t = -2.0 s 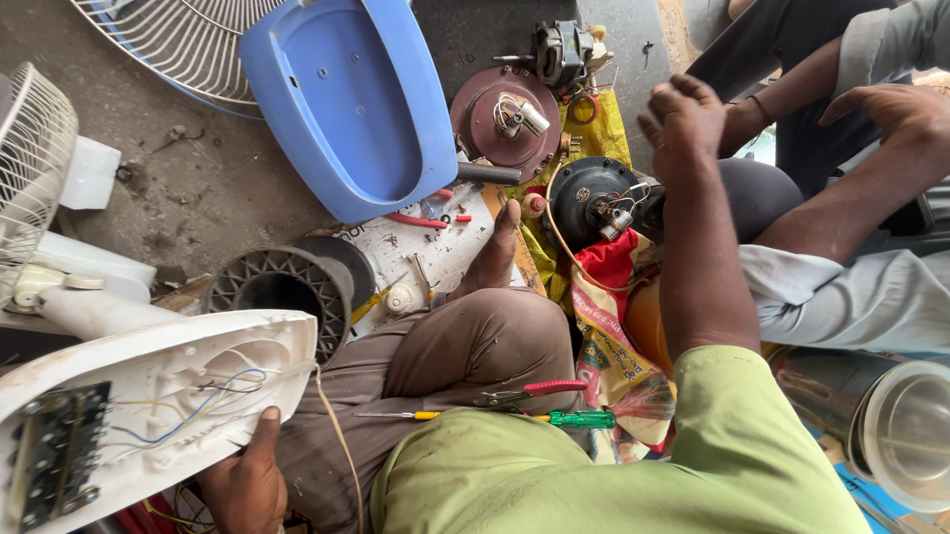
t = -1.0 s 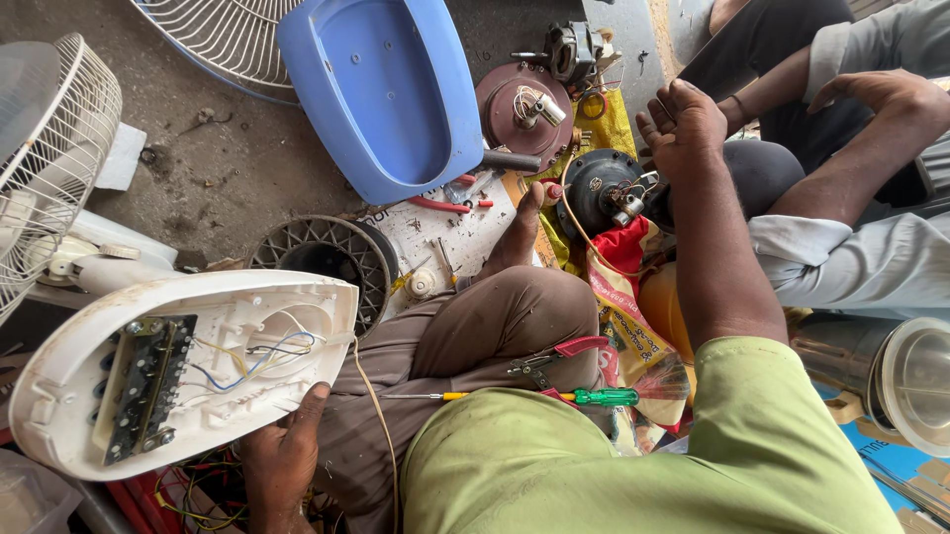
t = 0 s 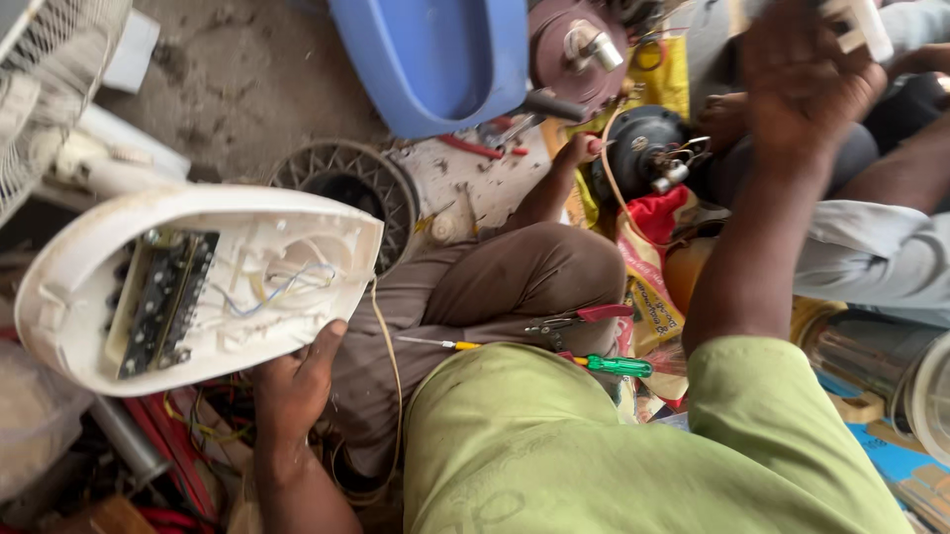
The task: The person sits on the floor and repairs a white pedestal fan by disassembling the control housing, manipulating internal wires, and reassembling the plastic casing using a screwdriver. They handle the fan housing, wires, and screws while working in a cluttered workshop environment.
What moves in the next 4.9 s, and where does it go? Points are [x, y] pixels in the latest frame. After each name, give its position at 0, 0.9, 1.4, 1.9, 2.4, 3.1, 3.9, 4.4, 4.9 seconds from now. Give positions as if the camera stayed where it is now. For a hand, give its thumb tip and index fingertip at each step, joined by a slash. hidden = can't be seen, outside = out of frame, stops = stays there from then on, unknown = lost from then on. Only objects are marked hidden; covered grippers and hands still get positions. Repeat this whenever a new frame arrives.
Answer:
white pedestal fan: [200, 285] [184, 285] [178, 276] [201, 270] stops
white plastic base cover plate: [861, 27] [634, 94] [616, 121] [566, 139] [552, 205] [493, 361] [425, 227] [434, 222] [420, 217]
left hand: [339, 328]/[324, 304] [331, 328]/[311, 301] [320, 365]/[284, 329] [321, 405]/[271, 357] [375, 410]/[344, 361] [392, 382]/[386, 339] [370, 352]/[345, 315] [373, 357]/[351, 317] [375, 348]/[352, 309]
right hand: [880, 53]/[797, 23] [670, 155]/[691, 107] [675, 183]/[689, 128] [667, 190]/[657, 137] [652, 220]/[628, 186] [528, 303]/[491, 271] [589, 207]/[576, 190] [762, 69]/[718, 69] [748, 23]/outside

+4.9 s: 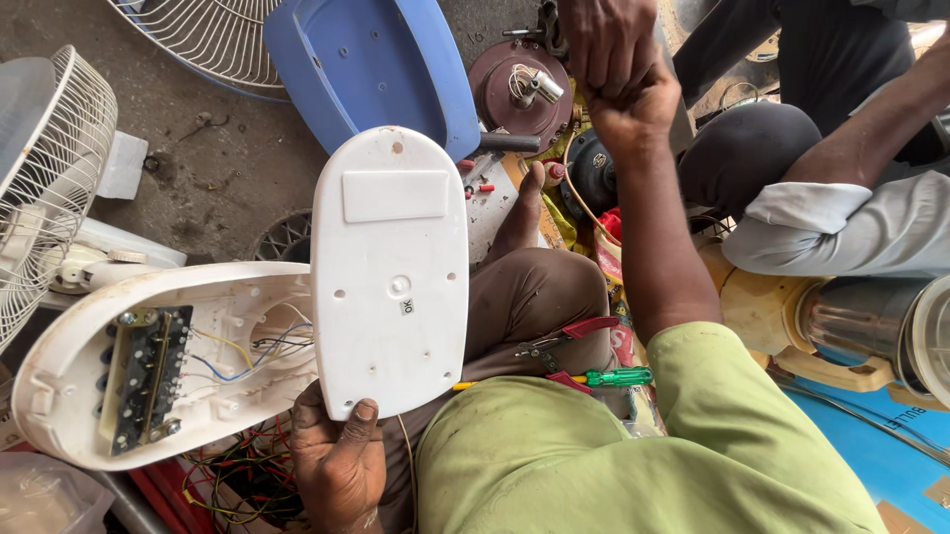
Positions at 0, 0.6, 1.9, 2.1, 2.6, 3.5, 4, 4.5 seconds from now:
white plastic base cover plate: [390, 274] [388, 267] [381, 279] [399, 257] [463, 201] [261, 297] [280, 289] [237, 315]
left hand: [368, 406]/[341, 373] [372, 405]/[347, 373] [378, 410]/[355, 379] [398, 388]/[377, 353] [440, 412]/[410, 376] [311, 411]/[293, 397] [314, 413]/[300, 403] [316, 396]/[313, 387]
right hand: [662, 50]/[618, 30] [624, 96]/[579, 109] [688, 73]/[682, 67] [527, 241]/[516, 224] [507, 283]/[495, 269] [333, 281]/[324, 259] [353, 271]/[348, 249] [324, 284]/[320, 236]

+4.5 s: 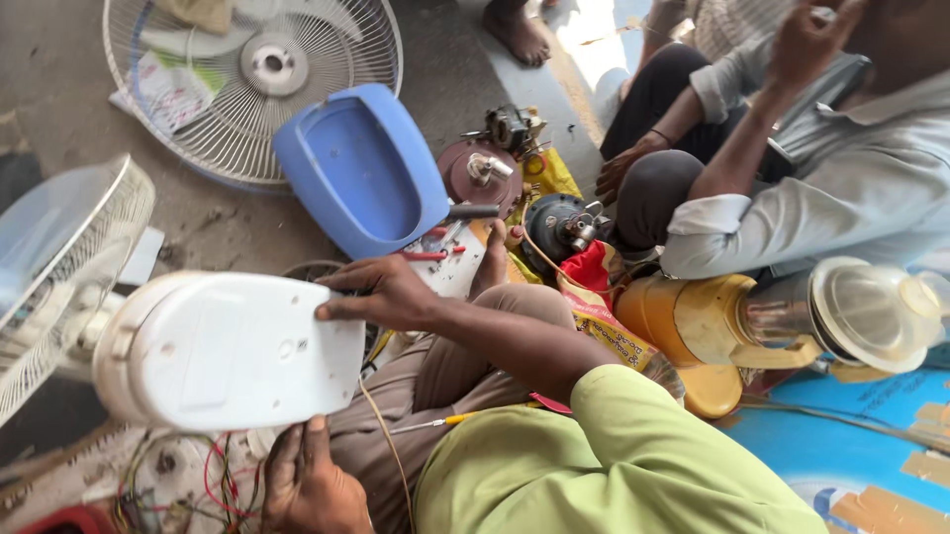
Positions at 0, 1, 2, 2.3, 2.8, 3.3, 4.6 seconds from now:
white pedestal fan: [119, 349] [184, 359] [184, 373] [200, 343] [120, 376] [115, 393] [42, 413]
white plastic base cover plate: [249, 352] [284, 341] [275, 338] [280, 329] [245, 343] [240, 354] [176, 436]
left hand: [314, 431]/[312, 423] [328, 398]/[275, 397] [308, 428]/[258, 383] [253, 431]/[287, 365] [238, 439]/[266, 364] [237, 457]/[264, 384] [162, 477]/outside
right hand: [324, 317]/[321, 284] [353, 289]/[351, 276] [328, 417]/[351, 284] [334, 412]/[351, 283] [339, 405]/[340, 278] [327, 399]/[323, 285] [336, 385]/[339, 381]

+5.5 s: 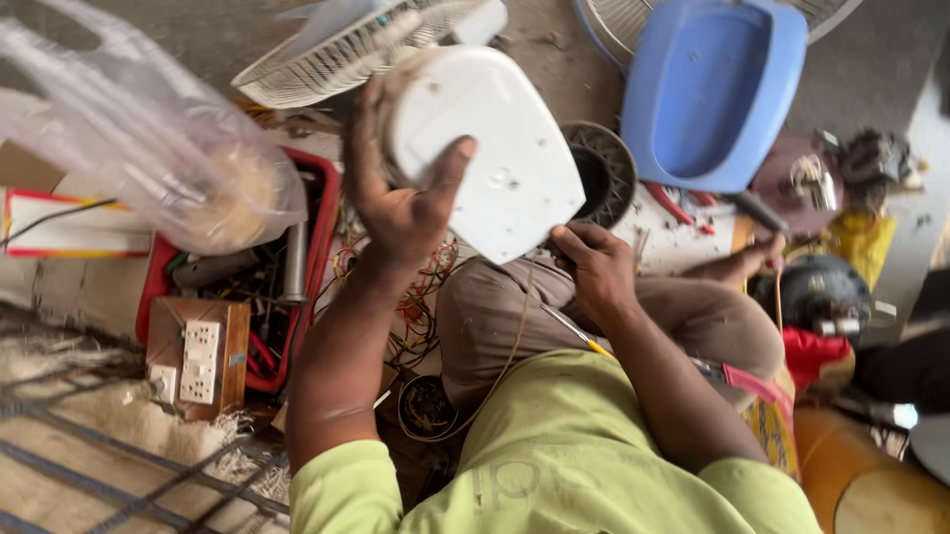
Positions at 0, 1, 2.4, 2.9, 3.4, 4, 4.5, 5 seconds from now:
white pedestal fan: [393, 96] [402, 116] [456, 77] [401, 97] [451, 171] [400, 130] [391, 110] [381, 126]
white plastic base cover plate: [487, 151] [505, 166] [493, 174] [505, 185] [593, 182] [509, 188] [484, 173] [472, 163]
left hand: [457, 155]/[381, 88] [461, 169]/[415, 126] [435, 114]/[430, 84] [396, 112]/[406, 86] [407, 109]/[426, 79] [422, 127]/[425, 77] [431, 141]/[405, 80] [457, 186]/[396, 116]
right hand: [559, 232]/[555, 233] [583, 224]/[585, 208] [576, 239]/[579, 236] [609, 251]/[603, 244] [641, 253]/[634, 229] [596, 241]/[588, 225] [563, 222]/[564, 223] [551, 209]/[552, 217]

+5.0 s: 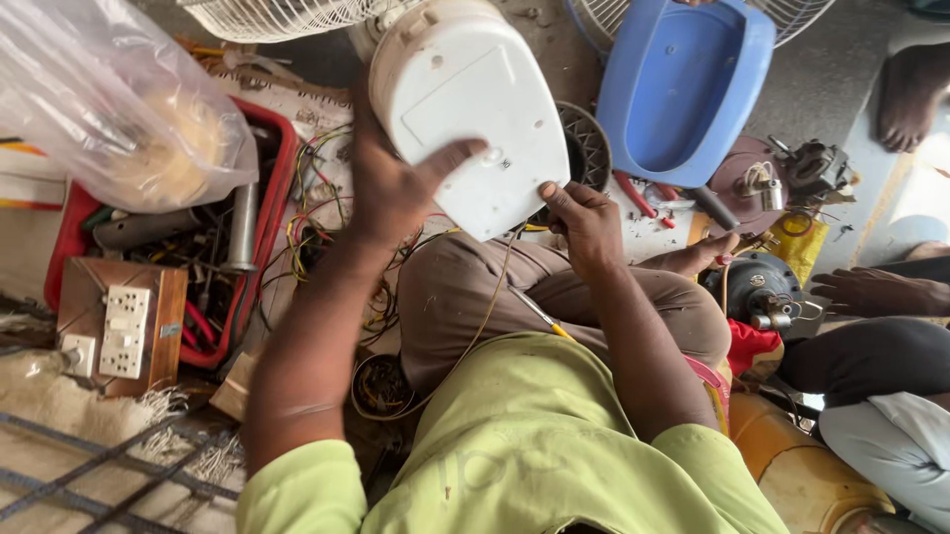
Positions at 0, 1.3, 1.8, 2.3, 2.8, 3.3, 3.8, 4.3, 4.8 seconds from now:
white pedestal fan: [393, 67] [368, 130] [431, 128] [417, 82] [385, 65] [361, 40] [347, 40] [342, 39] [367, 8]
white plastic base cover plate: [478, 126] [392, 93] [467, 108] [450, 65] [429, 53] [418, 52] [424, 46] [423, 44] [417, 30]
small metal screw: hidden hidden hidden hidden hidden [519, 45] [507, 37] [506, 42] [499, 22]
left hand: [475, 146]/[410, 59] [309, 49]/[292, 28] [451, 101]/[419, 72] [465, 112]/[433, 73] [459, 123]/[427, 76] [456, 137]/[423, 91] [463, 137]/[429, 91] [464, 137]/[434, 94] [460, 123]/[426, 77]
right hand: [548, 186]/[544, 196] [454, 87]/[456, 99] [556, 137]/[547, 127] [611, 205]/[601, 211] [651, 151]/[637, 149] [529, 44]/[520, 26] [500, 29]/[511, 15] [508, 45]/[501, 18] [682, 40]/[679, 38]

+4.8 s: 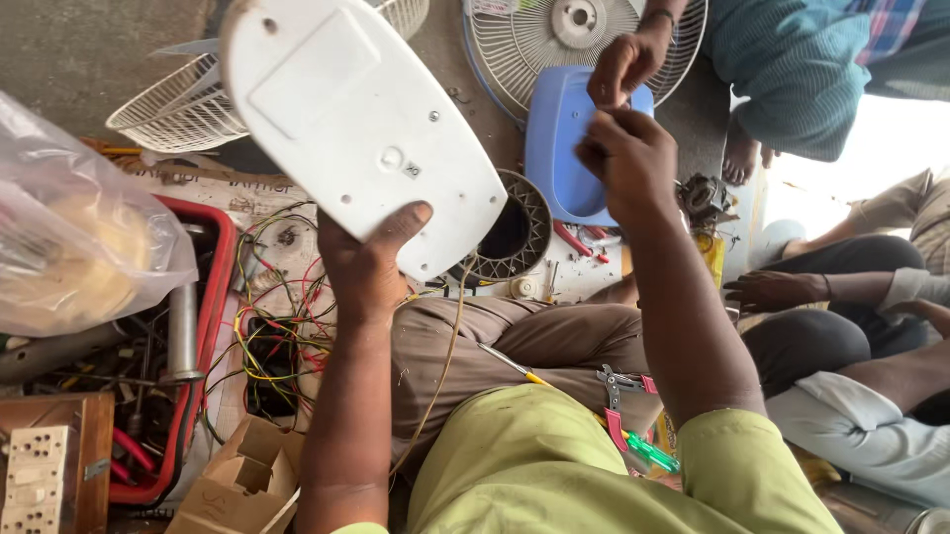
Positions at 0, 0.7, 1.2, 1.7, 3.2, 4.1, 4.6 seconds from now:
white pedestal fan: [319, 119] [334, 127] [366, 150] [396, 139] [401, 149] [425, 152] [501, 161]
white plastic base cover plate: [368, 133] [380, 136] [382, 150] [407, 141] [463, 152] [485, 158] [557, 167]
small yellow screwdriver: [482, 282] hidden hidden hidden [593, 300] [523, 244] [560, 283]
small metal screw: hidden [628, 129] hidden hidden hidden [491, 229] [534, 265]
left hand: [418, 211]/[380, 172] [431, 210]/[394, 170] [421, 185]/[371, 138] [435, 167]/[405, 145] [478, 179]/[429, 141] [499, 170]/[455, 141] [555, 207]/[500, 167]
right hand: [597, 117]/[593, 114] [634, 132]/[631, 131] [620, 174]/[627, 173] [523, 238]/[518, 240] [589, 304]/[598, 287] [529, 247]/[545, 266] [563, 273]/[572, 285]

